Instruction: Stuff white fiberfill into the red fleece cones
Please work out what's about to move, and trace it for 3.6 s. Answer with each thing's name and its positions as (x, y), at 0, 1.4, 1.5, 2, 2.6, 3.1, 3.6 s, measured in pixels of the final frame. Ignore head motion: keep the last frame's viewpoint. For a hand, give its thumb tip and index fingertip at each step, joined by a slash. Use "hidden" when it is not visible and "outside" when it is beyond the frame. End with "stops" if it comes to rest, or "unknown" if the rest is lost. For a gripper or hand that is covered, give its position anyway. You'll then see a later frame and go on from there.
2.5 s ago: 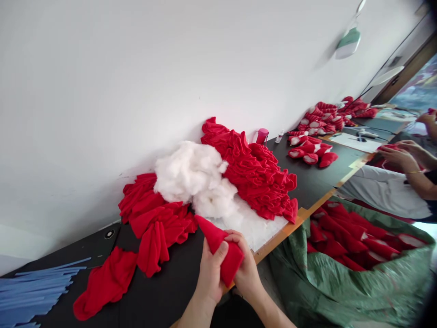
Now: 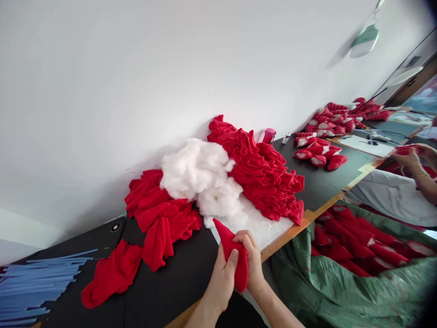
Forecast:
red fleece cone: (233, 251) (220, 246) (218, 246) (220, 248) (222, 250) (236, 250) (242, 252)
left hand: (233, 247)/(227, 231) (227, 243)/(220, 234) (226, 244)/(221, 235) (217, 238)/(214, 233) (221, 240)/(224, 240) (228, 239)/(238, 239) (235, 244)/(239, 243)
right hand: (235, 244)/(233, 245) (239, 248)/(230, 243) (235, 247)/(229, 241) (242, 251)/(236, 242) (236, 256)/(233, 247) (252, 266)/(248, 255) (251, 248)/(250, 254)

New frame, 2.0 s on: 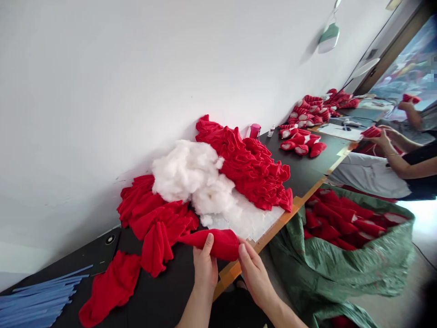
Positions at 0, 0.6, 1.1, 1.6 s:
red fleece cone: (216, 242) (217, 244) (231, 242) (236, 243)
left hand: (212, 233)/(209, 229) (216, 235)/(219, 234) (223, 233)/(233, 232) (229, 236)/(233, 236)
right hand: (236, 242)/(231, 235) (231, 247)/(228, 240) (247, 254)/(242, 245) (244, 238)/(244, 244)

